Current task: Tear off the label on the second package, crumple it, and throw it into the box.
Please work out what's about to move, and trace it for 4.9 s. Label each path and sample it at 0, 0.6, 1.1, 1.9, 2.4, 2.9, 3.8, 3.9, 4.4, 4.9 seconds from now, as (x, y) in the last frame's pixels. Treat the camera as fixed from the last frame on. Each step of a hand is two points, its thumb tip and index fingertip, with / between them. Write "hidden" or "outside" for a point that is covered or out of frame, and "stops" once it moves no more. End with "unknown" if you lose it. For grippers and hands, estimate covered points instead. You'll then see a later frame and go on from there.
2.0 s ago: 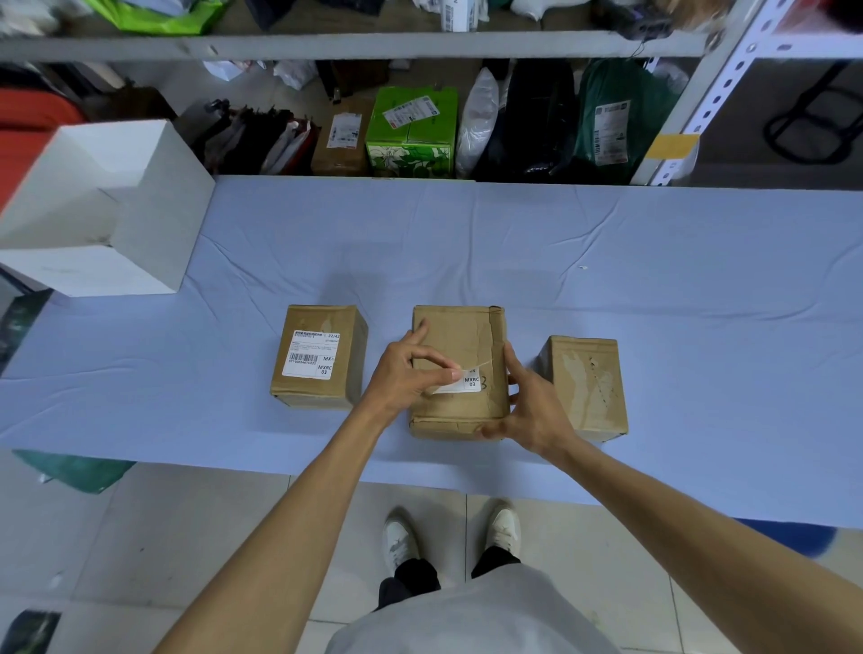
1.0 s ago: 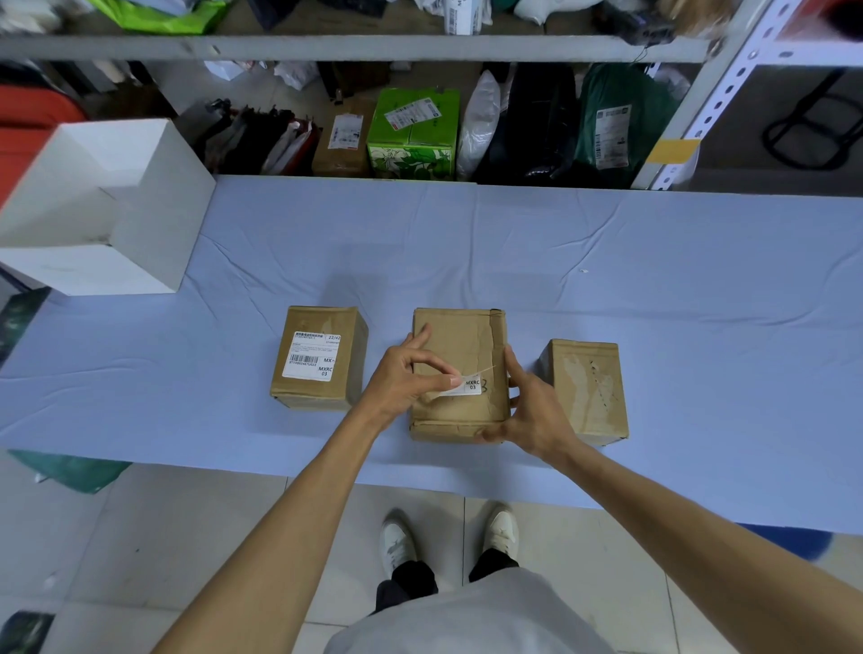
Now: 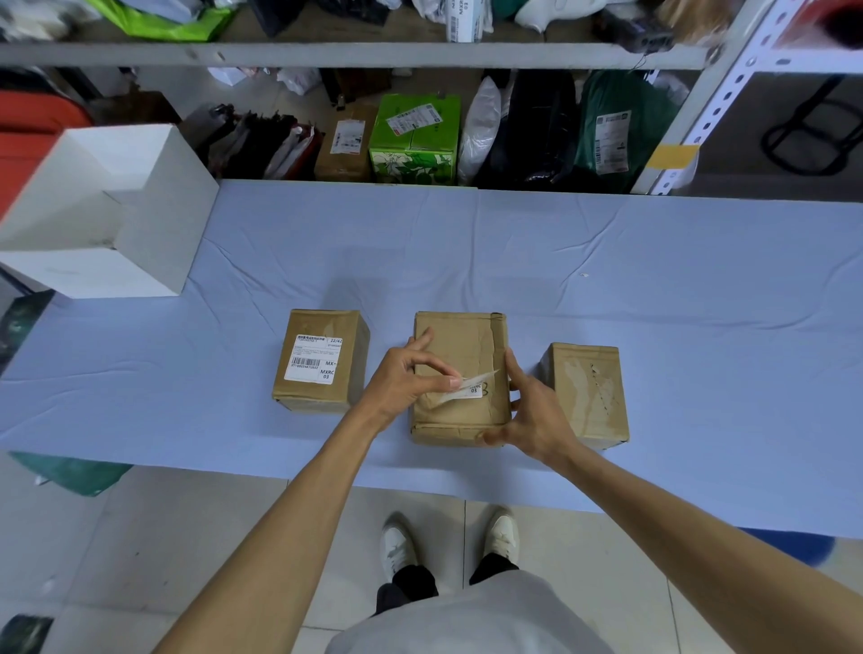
large flat cardboard box: (460, 376) (460, 376) (459, 376) (460, 377) (457, 383) (453, 384) (451, 386) (450, 383) (444, 385) (451, 388)
white shipping label: (464, 387) (468, 387) (474, 400) (415, 300) (401, 313) (398, 317) (392, 313) (392, 312) (390, 312) (405, 310)
left hand: (463, 388)/(463, 373) (463, 386)/(463, 370) (463, 382)/(463, 368) (444, 386)/(410, 309) (434, 407)/(395, 325) (431, 408)/(395, 329) (419, 407)/(380, 327) (415, 406)/(378, 325) (414, 400)/(373, 320) (422, 400)/(388, 319)
right hand: (476, 442)/(504, 345) (477, 441)/(503, 343) (478, 440)/(507, 345) (452, 415)/(504, 351) (471, 370)/(501, 366) (435, 407)/(494, 365) (459, 360)/(497, 364) (436, 400)/(492, 360) (442, 403)/(492, 322) (440, 392)/(498, 326)

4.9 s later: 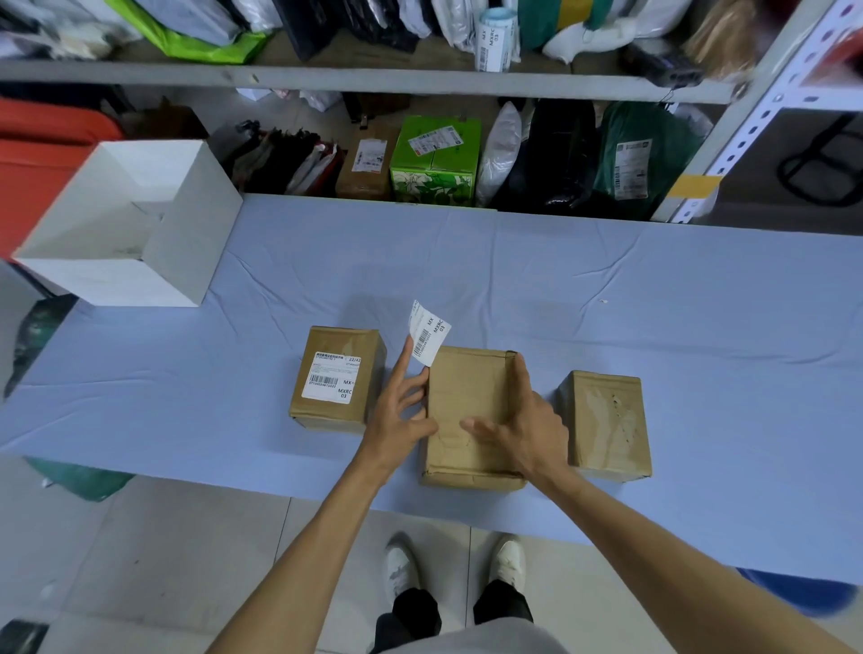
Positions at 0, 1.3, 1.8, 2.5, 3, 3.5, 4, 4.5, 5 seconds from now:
white shipping label: (427, 333) (459, 347) (459, 355) (467, 353) (461, 342) (467, 335) (470, 335) (476, 327) (456, 330)
left hand: (441, 425)/(410, 341) (449, 359)/(443, 346) (453, 352)/(442, 339) (481, 358)/(466, 347) (453, 336)/(452, 338) (469, 339)/(474, 327) (473, 333)/(463, 343) (482, 324)/(481, 322) (455, 330)/(454, 331)
right hand: (459, 417)/(520, 352) (475, 350)/(479, 337) (479, 356)/(472, 355) (474, 346)/(472, 341) (462, 345)/(463, 340) (467, 332)/(474, 328) (465, 334)/(465, 337) (481, 332)/(476, 337) (464, 338)/(454, 333)

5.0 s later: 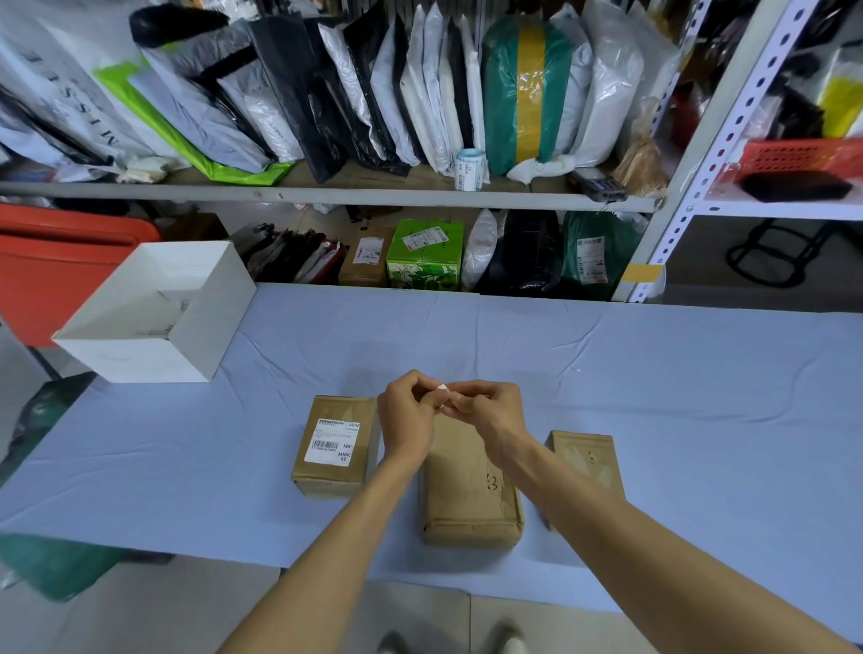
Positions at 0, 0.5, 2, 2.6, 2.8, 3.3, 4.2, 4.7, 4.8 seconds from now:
white shipping label: (444, 391) (445, 385) (281, 423) (161, 387) (153, 353) (113, 294) hidden hidden hidden
left hand: (443, 392)/(443, 392) (444, 379)/(445, 378) (275, 425)/(277, 423) (110, 424)/(118, 415) (95, 388)/(106, 383) (66, 327)/(78, 323) (93, 299)/(99, 296) (189, 305)/(193, 298) (218, 304)/(222, 298)
right hand: (451, 398)/(442, 393) (451, 381)/(440, 380) (287, 434)/(278, 421) (143, 402)/(139, 396) (137, 368)/(133, 359) (105, 299)/(104, 296) (115, 308)/(129, 285) (193, 310)/(216, 278) (223, 310)/(248, 279)

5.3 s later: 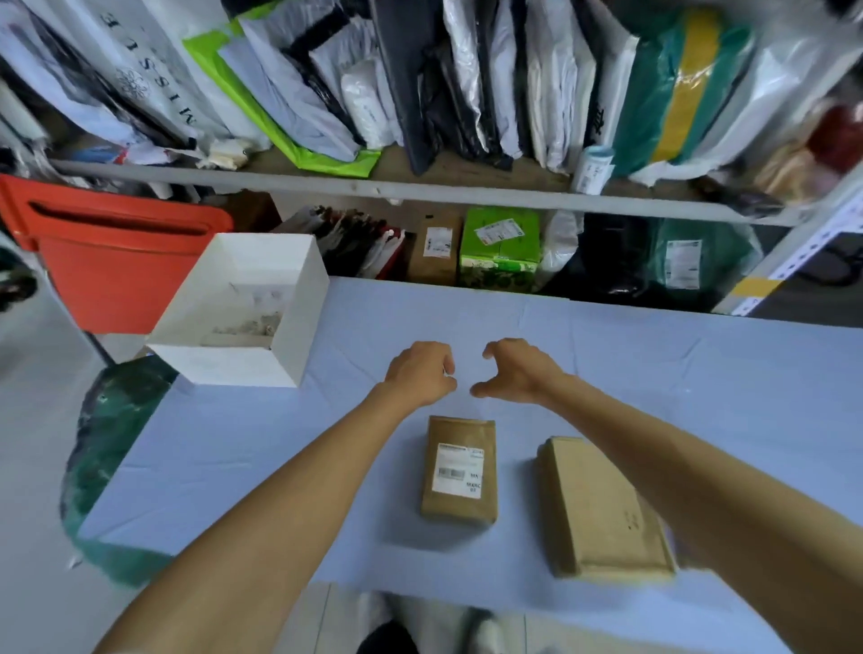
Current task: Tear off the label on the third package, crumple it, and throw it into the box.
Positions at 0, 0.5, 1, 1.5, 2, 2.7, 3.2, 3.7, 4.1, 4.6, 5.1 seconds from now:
small brown cardboard box: (460, 469) (460, 469) (457, 467) (458, 462) (461, 450) stops
white shipping label: (458, 471) (458, 471) (457, 467) (457, 463) (459, 457) stops
left hand: (451, 377)/(450, 369) (440, 422)/(441, 417) (440, 484)/(427, 443) (451, 516)/(432, 438) (450, 513)/(428, 430) (448, 510)/(437, 436) (450, 508)/(438, 432) (453, 507)/(440, 432) (451, 507)/(436, 431) (452, 506)/(442, 440) (453, 506)/(438, 429)
right hand: (469, 387)/(485, 351) (479, 426)/(499, 397) (470, 510)/(487, 440) (473, 509)/(489, 444) (474, 496)/(490, 434) (478, 488)/(493, 438) (478, 502)/(490, 436) stops

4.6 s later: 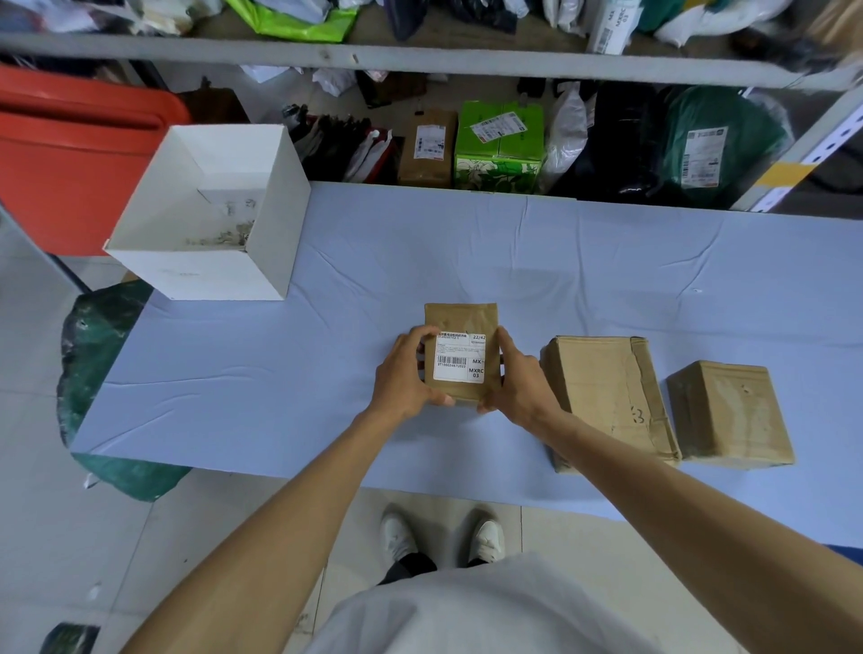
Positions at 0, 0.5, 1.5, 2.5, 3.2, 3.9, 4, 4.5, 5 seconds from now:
left hand: (455, 407)/(443, 342) (457, 406)/(439, 331) (449, 347)/(445, 330) (435, 330)/(430, 337) (435, 326)/(429, 336) (442, 335)/(438, 330) (447, 339)/(440, 330) (446, 337)/(441, 337) (438, 342)/(436, 348)
right hand: (482, 408)/(493, 331) (483, 407)/(496, 331) (484, 408)/(511, 326) (483, 405)/(509, 323) (482, 406)/(510, 325) (481, 407)/(509, 326) (481, 407)/(508, 325) (481, 408)/(506, 326) (468, 422)/(499, 331)

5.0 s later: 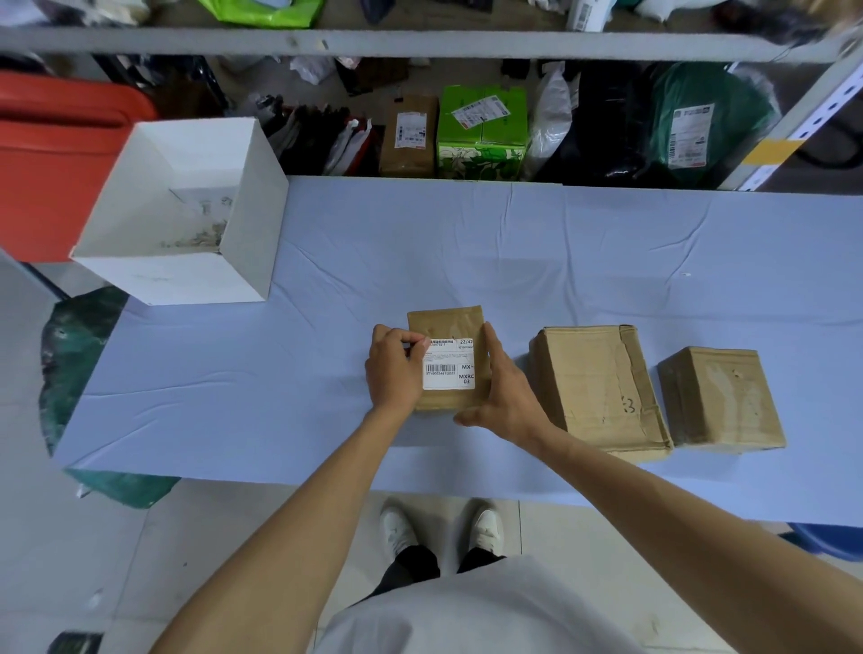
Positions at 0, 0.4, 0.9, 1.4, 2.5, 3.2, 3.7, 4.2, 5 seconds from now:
left hand: (424, 339)/(423, 345) (425, 347)/(424, 352) (427, 349)/(425, 353) (432, 354)/(429, 354) (432, 351)/(428, 353) (435, 354)/(431, 358) (436, 355)/(430, 359) (437, 356)/(432, 361) (438, 359)/(433, 366)
right hand: (458, 419)/(487, 325) (450, 425)/(483, 340) (453, 422)/(481, 338) (454, 424)/(486, 337) (457, 425)/(478, 343) (459, 426)/(478, 344) (460, 423)/(474, 350) (459, 422)/(481, 341) (458, 421)/(486, 336)

